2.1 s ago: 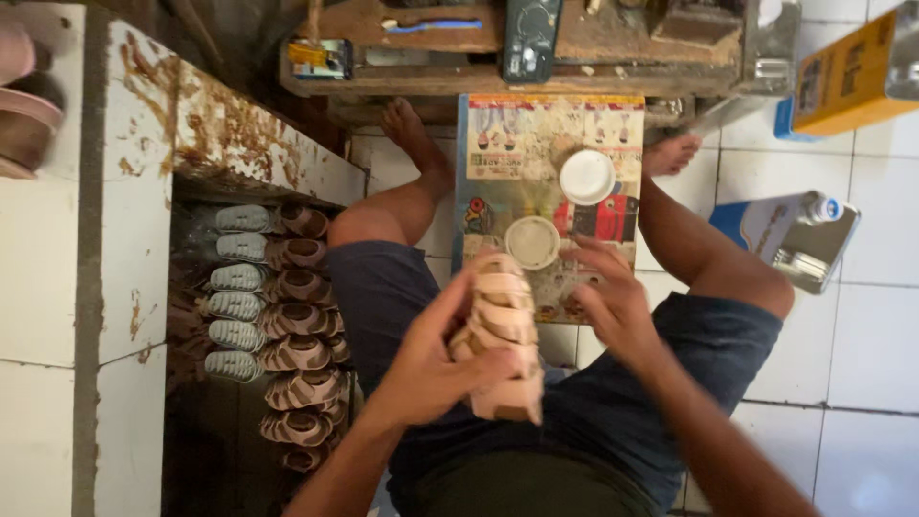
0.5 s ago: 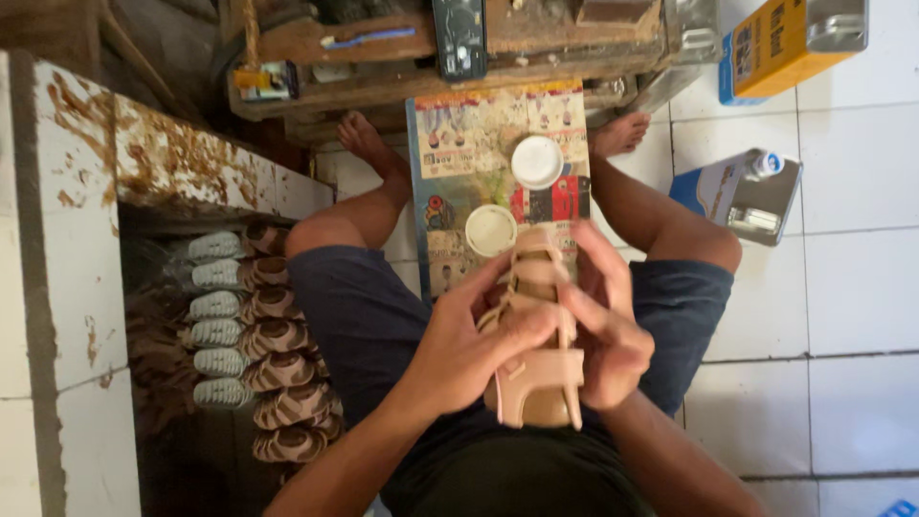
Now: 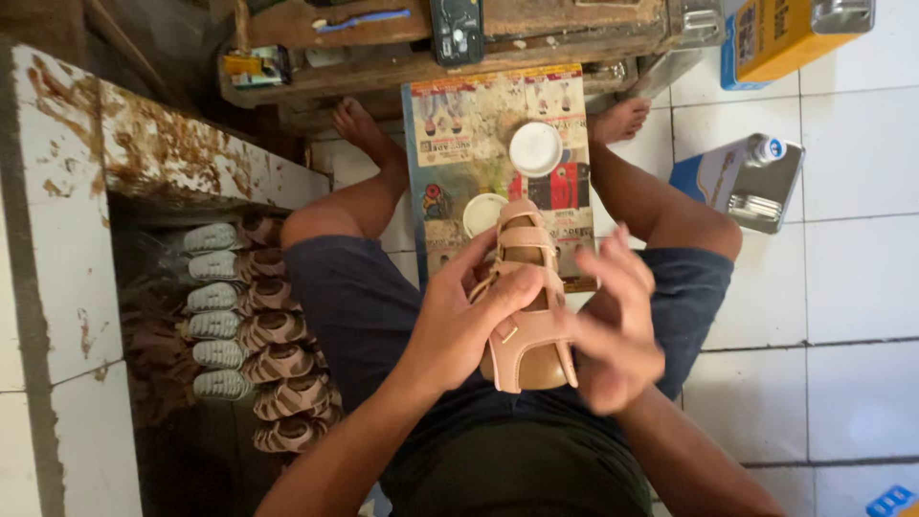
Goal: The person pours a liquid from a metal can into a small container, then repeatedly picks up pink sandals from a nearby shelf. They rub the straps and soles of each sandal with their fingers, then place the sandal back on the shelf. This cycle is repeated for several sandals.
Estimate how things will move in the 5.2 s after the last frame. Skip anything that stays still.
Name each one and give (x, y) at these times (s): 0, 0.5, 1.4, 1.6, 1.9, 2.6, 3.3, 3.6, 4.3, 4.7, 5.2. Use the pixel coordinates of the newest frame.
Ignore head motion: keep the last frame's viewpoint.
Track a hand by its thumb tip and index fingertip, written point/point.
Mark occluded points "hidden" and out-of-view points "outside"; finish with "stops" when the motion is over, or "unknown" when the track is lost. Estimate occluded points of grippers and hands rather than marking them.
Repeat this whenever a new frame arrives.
pink strappy sandal: (527, 297) (522, 291) (535, 318) (537, 322) (536, 309) (537, 316) (546, 350) (552, 353) (565, 329) (566, 327) (568, 336)
left hand: (531, 280)/(526, 230) (524, 265)/(529, 234) (529, 269)/(558, 277) (530, 268)/(563, 278) (529, 277)/(552, 250) (555, 317)/(530, 224) (565, 358)/(554, 251) (571, 377)/(560, 254) (576, 393)/(571, 249) (569, 390)/(575, 265) (546, 370)/(572, 292)
right hand: (616, 387)/(560, 313) (630, 415)/(568, 325) (617, 451)/(556, 353) (623, 449)/(557, 344) (630, 452)/(576, 342) (642, 452)/(582, 328) (656, 415)/(596, 312) (664, 425)/(595, 317) (676, 414)/(622, 314) (682, 447)/(621, 340) (688, 450)/(625, 344)

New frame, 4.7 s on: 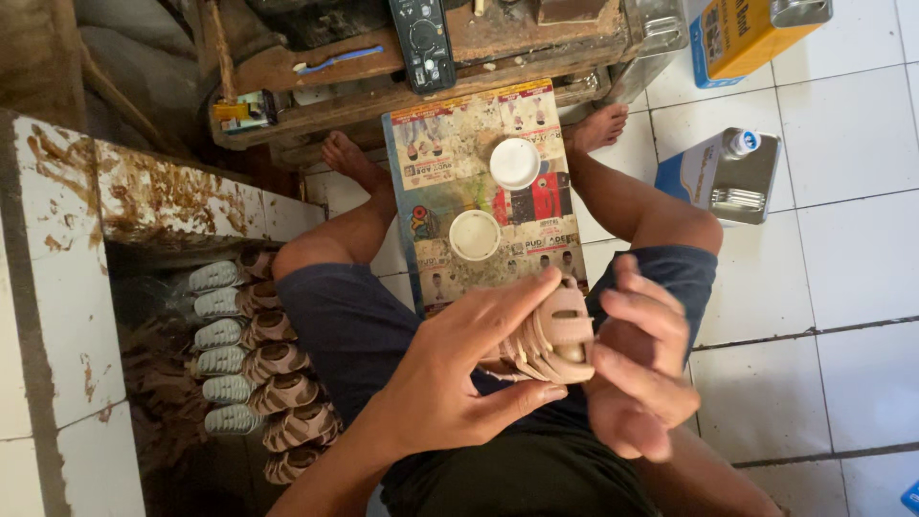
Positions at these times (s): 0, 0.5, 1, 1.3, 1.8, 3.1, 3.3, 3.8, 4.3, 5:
pink strappy sandal: (547, 333) (552, 341) (523, 324) (421, 310) (488, 289) (484, 291) (491, 278) (362, 274) outside outside
pink strappy sandal: (296, 464) (296, 464) (296, 464) (296, 464) (296, 464) (296, 464) (296, 464) (296, 464) (296, 464) outside
left hand: (558, 396)/(548, 271) (536, 378)/(547, 298) (512, 361)/(485, 285) (356, 266)/(438, 247) (439, 230)/(506, 225) (448, 238)/(499, 236) (440, 224)/(493, 210) (319, 246)/(371, 189) (317, 395)/(336, 389) (246, 480)/(269, 478)
right hand: (674, 444)/(603, 342) (681, 447)/(608, 345) (589, 273)/(572, 235) (479, 261)/(478, 221) (587, 289)/(532, 274) (527, 420)/(496, 287) (535, 420)/(495, 286) (433, 341)/(438, 155) (180, 342)/outside (266, 269)/(134, 154)

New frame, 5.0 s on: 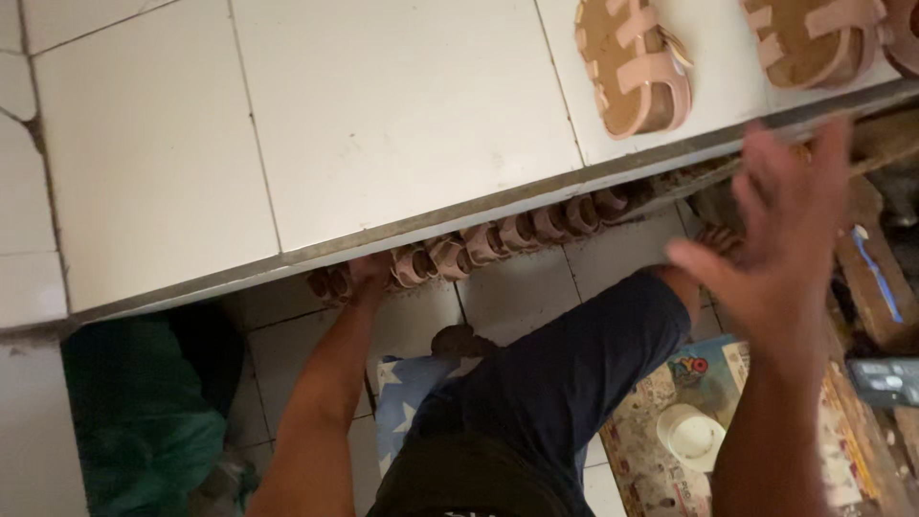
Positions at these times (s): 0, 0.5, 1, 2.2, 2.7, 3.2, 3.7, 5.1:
pink strappy sandal: (369, 267) (380, 266) (597, 252) outside outside outside outside outside
left hand: (388, 201)/(384, 215) (410, 240)/(406, 247) (546, 198)/(584, 210) outside outside outside outside outside
right hand: (666, 254)/(830, 147) (663, 460)/(710, 450) (630, 410)/(675, 406) outside outside outside outside outside

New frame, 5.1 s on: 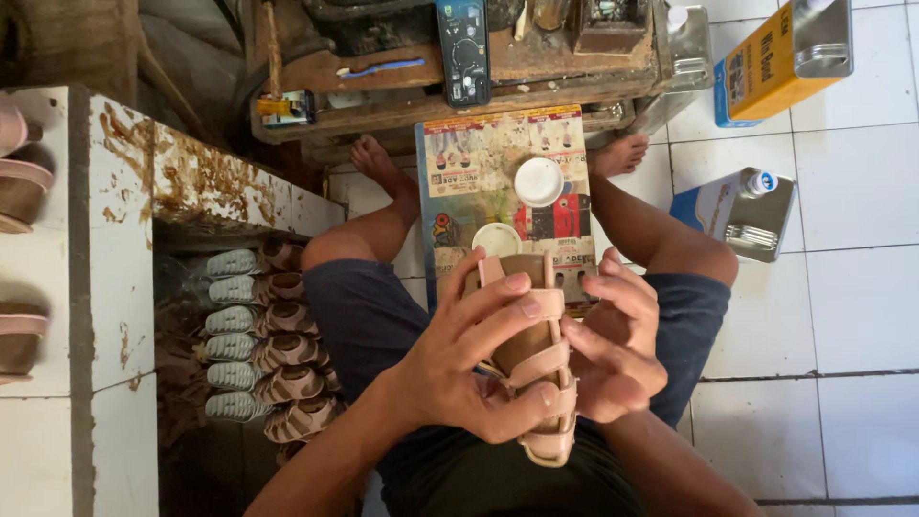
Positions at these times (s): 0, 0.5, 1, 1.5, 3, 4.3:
pink strappy sandal: (530, 356) (527, 334) (525, 308) (529, 308) (525, 316) (535, 335)
left hand: (552, 388)/(548, 398) (548, 362)/(554, 368) (542, 329)/(546, 320) (544, 323)/(548, 314) (529, 330)/(530, 290) (548, 389)/(546, 286)
right hand: (653, 410)/(577, 327) (653, 447)/(573, 361) (613, 411)/(565, 330) (636, 412)/(570, 330) (613, 374)/(561, 315) (611, 374)/(564, 309)

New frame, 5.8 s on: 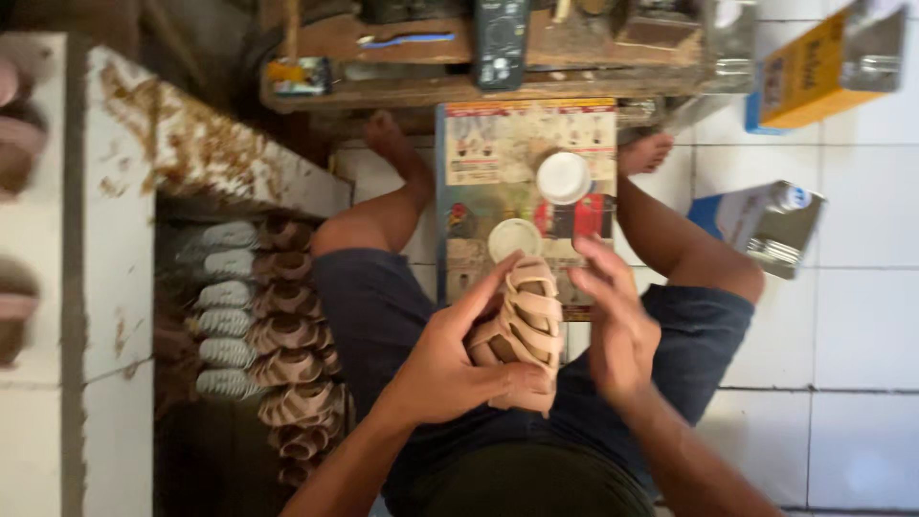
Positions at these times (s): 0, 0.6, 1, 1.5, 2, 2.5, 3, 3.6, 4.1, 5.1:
pink strappy sandal: (523, 336) (556, 367) (562, 374) (564, 365) (565, 347) (564, 334) (554, 324) (555, 329) (563, 345) (571, 348)
left hand: (539, 374)/(517, 255) (578, 406)/(573, 278) (583, 398)/(575, 283) (583, 364)/(572, 282) (579, 327)/(575, 274) (570, 302)/(576, 277) (558, 292)/(571, 278) (557, 288)/(579, 288) (560, 287)/(590, 306) (588, 347)/(572, 262)
right hand: (615, 319)/(578, 284) (678, 402)/(618, 325) (665, 390)/(601, 310) (661, 405)/(608, 325) (661, 416)/(604, 338) (650, 404)/(584, 327) (634, 476)/(591, 362) (640, 472)/(585, 365) (642, 491)/(578, 380) (661, 469)/(610, 359)

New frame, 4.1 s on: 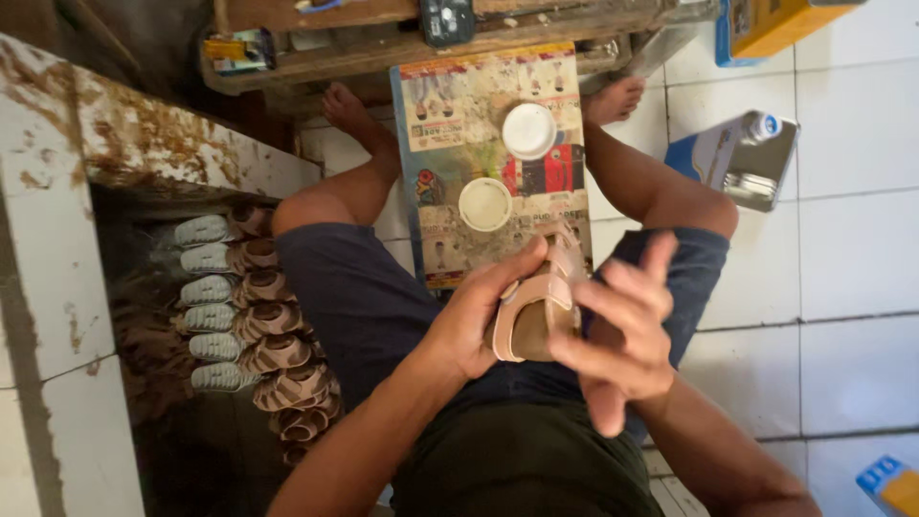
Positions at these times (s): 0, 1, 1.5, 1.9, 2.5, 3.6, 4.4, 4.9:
pink strappy sandal: (538, 299) (541, 299) (540, 314) (542, 325) (557, 315) (545, 330) (377, 303) (483, 280)
left hand: (529, 242)/(562, 257) (555, 295)/(537, 214) (561, 317)/(546, 227) (568, 343)/(553, 231) (570, 364)/(567, 233) (535, 357)/(548, 294) (306, 271)/(388, 244) (426, 226)/(503, 227)
right hand: (623, 429)/(554, 331) (635, 404)/(580, 305) (635, 392)/(577, 297) (648, 379)/(591, 294) (645, 355)/(602, 283) (637, 377)/(595, 315) (476, 237)/(482, 190) (592, 233)/(533, 237)

